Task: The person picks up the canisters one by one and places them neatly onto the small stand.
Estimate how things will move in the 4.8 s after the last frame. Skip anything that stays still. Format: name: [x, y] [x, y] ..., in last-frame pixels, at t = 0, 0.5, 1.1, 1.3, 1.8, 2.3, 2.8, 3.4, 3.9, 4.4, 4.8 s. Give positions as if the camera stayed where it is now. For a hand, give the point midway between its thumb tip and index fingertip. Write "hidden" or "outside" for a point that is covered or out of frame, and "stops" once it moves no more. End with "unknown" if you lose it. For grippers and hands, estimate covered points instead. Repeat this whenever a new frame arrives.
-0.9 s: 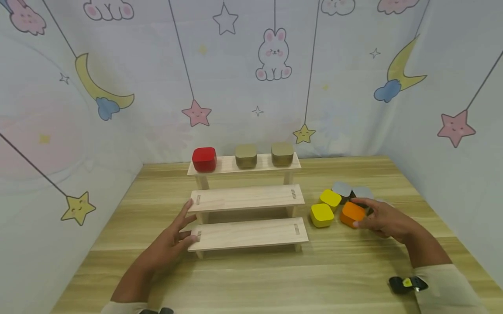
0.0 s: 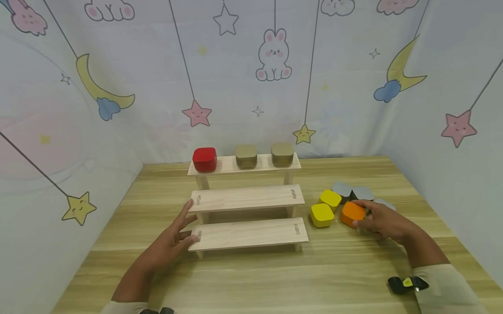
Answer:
orange canister: [353, 215] [354, 211] [353, 205] [351, 204] [342, 200] [317, 196] [295, 190] [267, 182] [239, 187] [219, 190] [214, 191]
right hand: [345, 210] [347, 207] [348, 201] [346, 199] [337, 197] [314, 194] [293, 187] [262, 181] [234, 186] [215, 189] [210, 190]

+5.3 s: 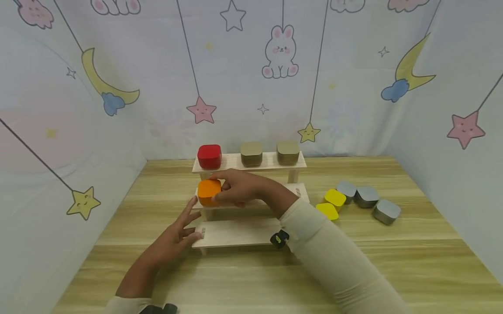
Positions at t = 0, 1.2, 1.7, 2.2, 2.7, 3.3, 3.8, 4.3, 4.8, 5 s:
right hand: [207, 192] [207, 191] [229, 193] [250, 195] [274, 201] [307, 200] [321, 207] [323, 209] stops

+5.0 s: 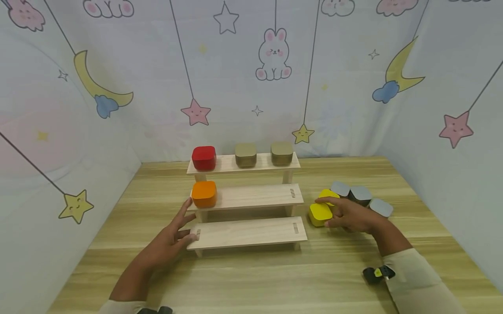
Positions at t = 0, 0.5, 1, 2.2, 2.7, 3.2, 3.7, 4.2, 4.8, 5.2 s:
yellow canister: [321, 215] [320, 215] [320, 216] [323, 203] [304, 208] [279, 206] [263, 195] [252, 191] [247, 189] [248, 191]
right hand: [314, 211] [314, 211] [314, 212] [319, 200] [301, 205] [274, 204] [258, 193] [247, 188] [241, 187] [241, 188]

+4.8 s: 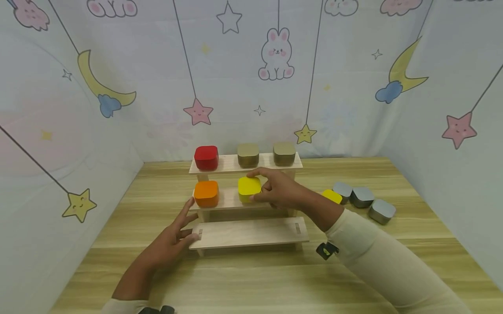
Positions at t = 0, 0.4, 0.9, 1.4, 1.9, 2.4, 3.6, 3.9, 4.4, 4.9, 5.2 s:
right hand: [243, 187] [243, 188] [243, 189] [244, 187] [263, 189] [298, 186] [327, 191] [326, 193] [323, 194] stops

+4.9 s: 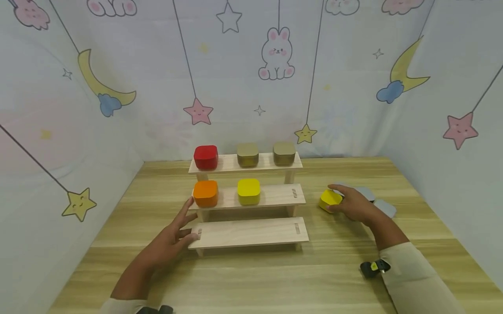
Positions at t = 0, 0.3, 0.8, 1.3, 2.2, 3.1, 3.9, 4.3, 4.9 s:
yellow canister: [330, 201] [331, 201] [331, 201] [329, 201] [326, 197] [324, 193] [305, 188] [294, 188] [288, 190]
right hand: [320, 195] [321, 197] [322, 198] [321, 198] [318, 196] [317, 191] [298, 185] [288, 185] [282, 186]

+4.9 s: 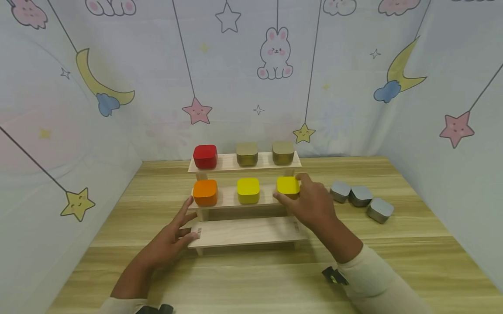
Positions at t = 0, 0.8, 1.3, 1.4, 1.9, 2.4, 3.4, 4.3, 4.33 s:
right hand: [281, 185] [280, 185] [280, 186] [281, 186] [282, 186] [302, 189] [346, 194] [377, 199] [377, 200]

